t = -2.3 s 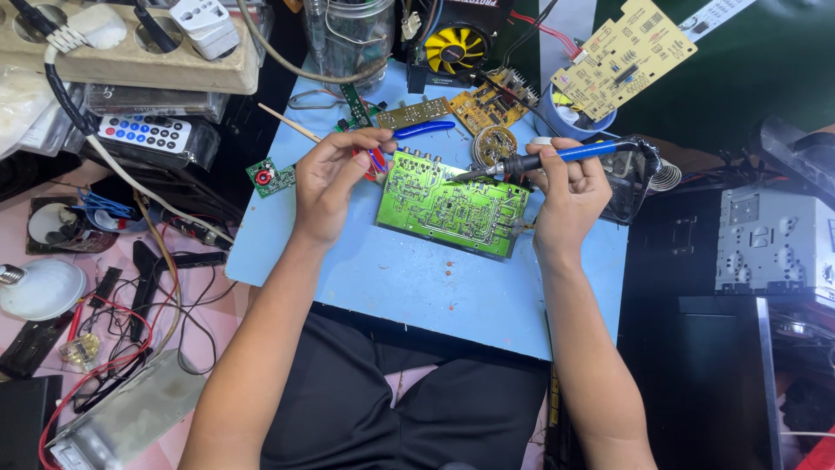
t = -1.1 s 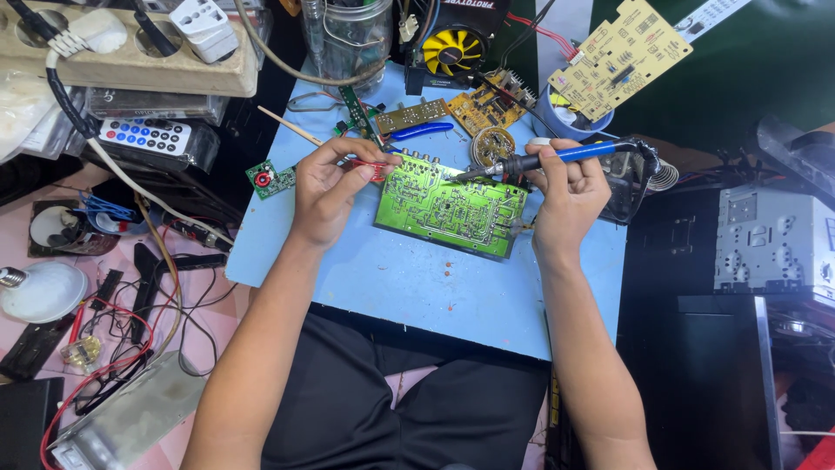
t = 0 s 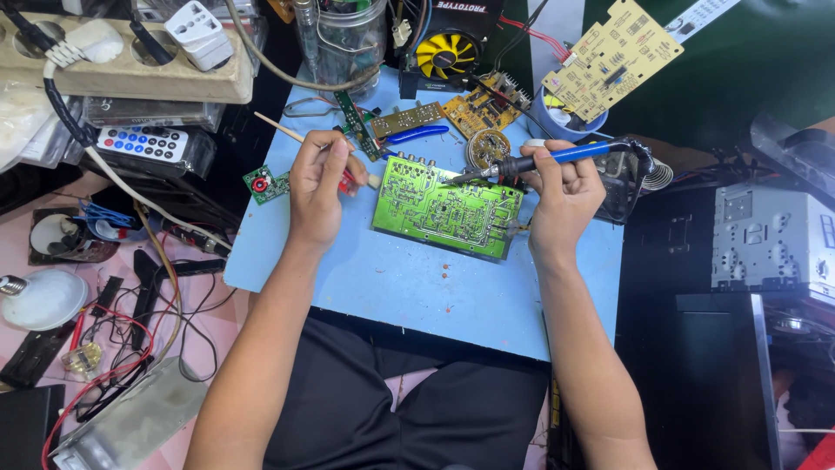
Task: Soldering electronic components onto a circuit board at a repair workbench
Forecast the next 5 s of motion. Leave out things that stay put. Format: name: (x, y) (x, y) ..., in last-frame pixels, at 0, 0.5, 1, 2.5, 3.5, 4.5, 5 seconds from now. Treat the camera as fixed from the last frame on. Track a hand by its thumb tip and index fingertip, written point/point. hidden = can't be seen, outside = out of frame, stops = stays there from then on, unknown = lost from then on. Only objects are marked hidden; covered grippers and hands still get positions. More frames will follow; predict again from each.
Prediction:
red solder wire spool: (344, 179) (335, 165) (336, 155) (347, 148) (353, 149) (362, 165) (350, 172)
left hand: (338, 145)/(350, 150) (354, 159)/(336, 140) (360, 154)/(342, 139) (340, 146)/(344, 123) (328, 143)/(346, 123) (351, 158)/(355, 157) (342, 147)/(366, 159)

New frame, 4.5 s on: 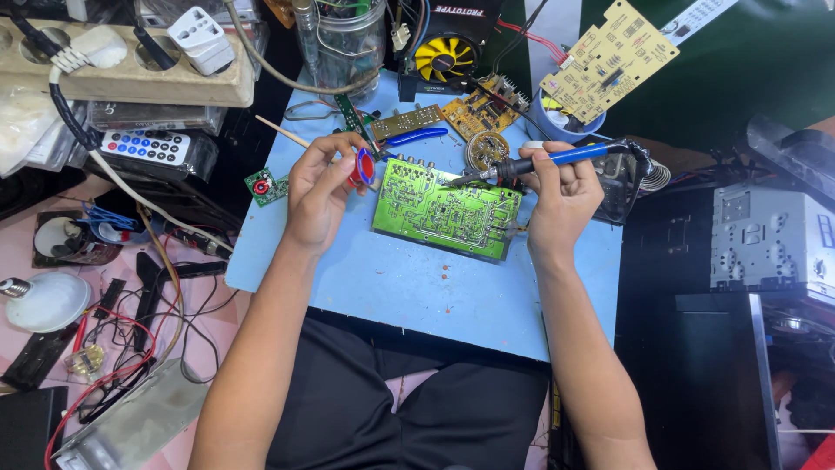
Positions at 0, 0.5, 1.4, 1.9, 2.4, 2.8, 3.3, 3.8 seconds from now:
red solder wire spool: (361, 167) (349, 175) (353, 174) (361, 146) (368, 148) (368, 147) (368, 158) (363, 156)
left hand: (350, 161)/(354, 160) (341, 150)/(364, 161) (341, 167)/(373, 145) (366, 159)/(380, 144) (373, 167)/(388, 146) (378, 168)/(386, 146) (385, 180)/(386, 168) (380, 172)/(363, 133)

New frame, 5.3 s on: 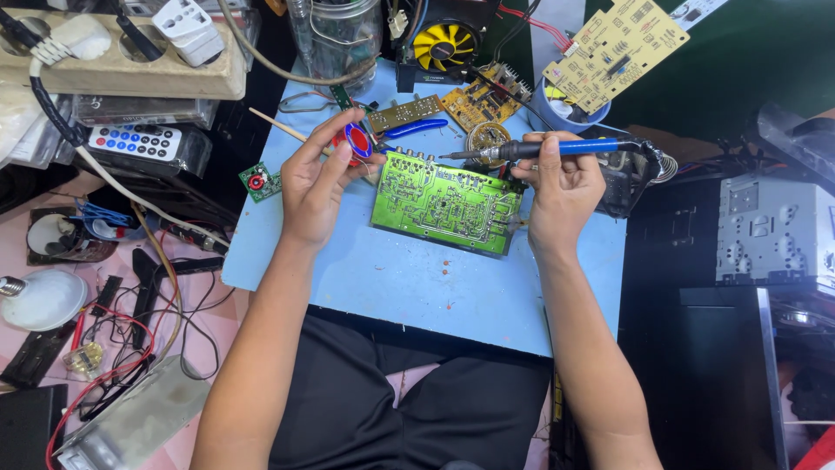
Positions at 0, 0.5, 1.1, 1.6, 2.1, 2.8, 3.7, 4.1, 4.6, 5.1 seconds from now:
blue-handled soldering iron: (534, 150) (533, 151) (546, 145) (550, 138) (519, 159) (517, 162) (514, 175) stops
red solder wire spool: (354, 144) (350, 141) (357, 141) (387, 163) (393, 171) stops
left hand: (348, 148)/(351, 110) (355, 151)/(348, 114) (357, 154)/(351, 123) (391, 179)/(371, 158) (398, 183)/(375, 169) stops
right hand: (553, 136)/(548, 134) (552, 137)/(548, 135) (566, 137)/(559, 132) (551, 140)/(570, 128) (512, 147)/(523, 140) (523, 145)/(536, 140) (533, 151)/(527, 158) stops

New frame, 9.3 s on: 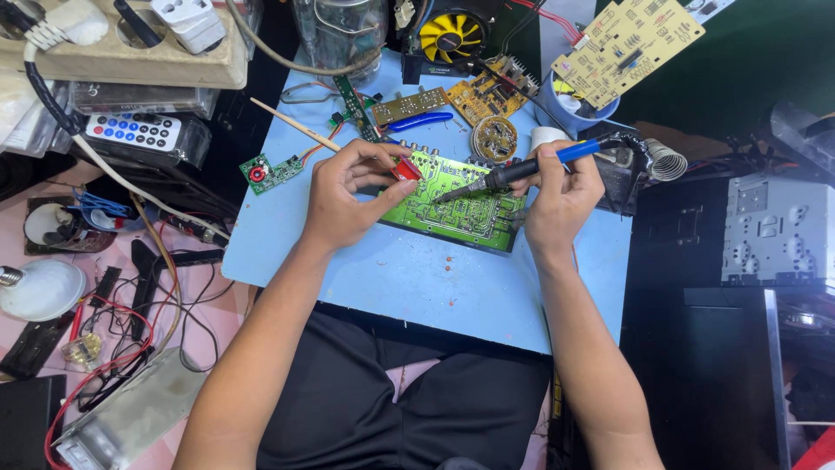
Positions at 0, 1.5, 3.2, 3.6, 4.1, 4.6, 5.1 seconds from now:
blue-handled soldering iron: (523, 170) (518, 171) (519, 175) (520, 177) (521, 179) (522, 177) (544, 171)
red solder wire spool: (407, 171) (405, 170) (406, 171) (406, 170) (405, 171) (406, 171) (394, 156)
left hand: (415, 184)/(393, 170) (415, 184)/(391, 169) (415, 185)/(393, 170) (414, 186)/(391, 170) (415, 185)/(391, 170) (415, 185)/(391, 171) (404, 172)/(383, 153)
right hand: (547, 143)/(540, 152) (538, 148)/(532, 156) (543, 151)/(535, 159) (545, 155)/(538, 160) (547, 156)/(542, 161) (549, 157)/(542, 160) (576, 151)/(565, 156)

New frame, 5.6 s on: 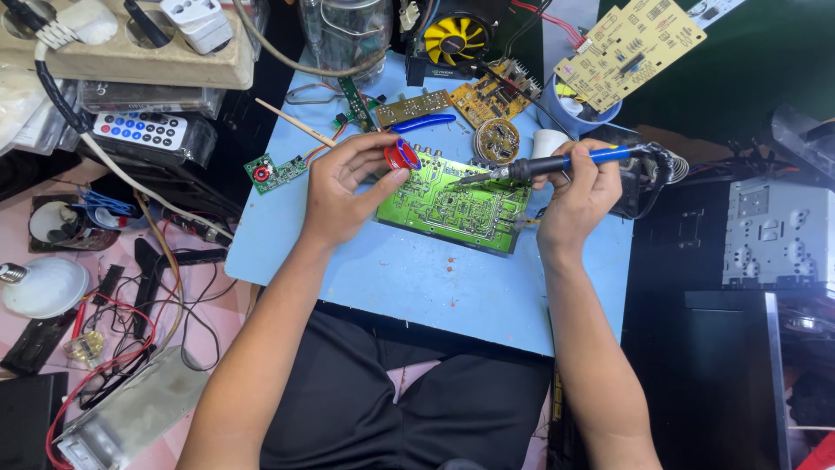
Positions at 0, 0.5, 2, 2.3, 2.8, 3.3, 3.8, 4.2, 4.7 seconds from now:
blue-handled soldering iron: (547, 164) (526, 172) (517, 177) stops
red solder wire spool: (401, 155) (410, 172) (417, 181) stops
left hand: (410, 174)/(397, 142) (417, 188)/(403, 164) (421, 198)/(409, 171) stops
right hand: (582, 144)/(570, 149) (553, 146)/(544, 153) (543, 153)/(536, 163) stops

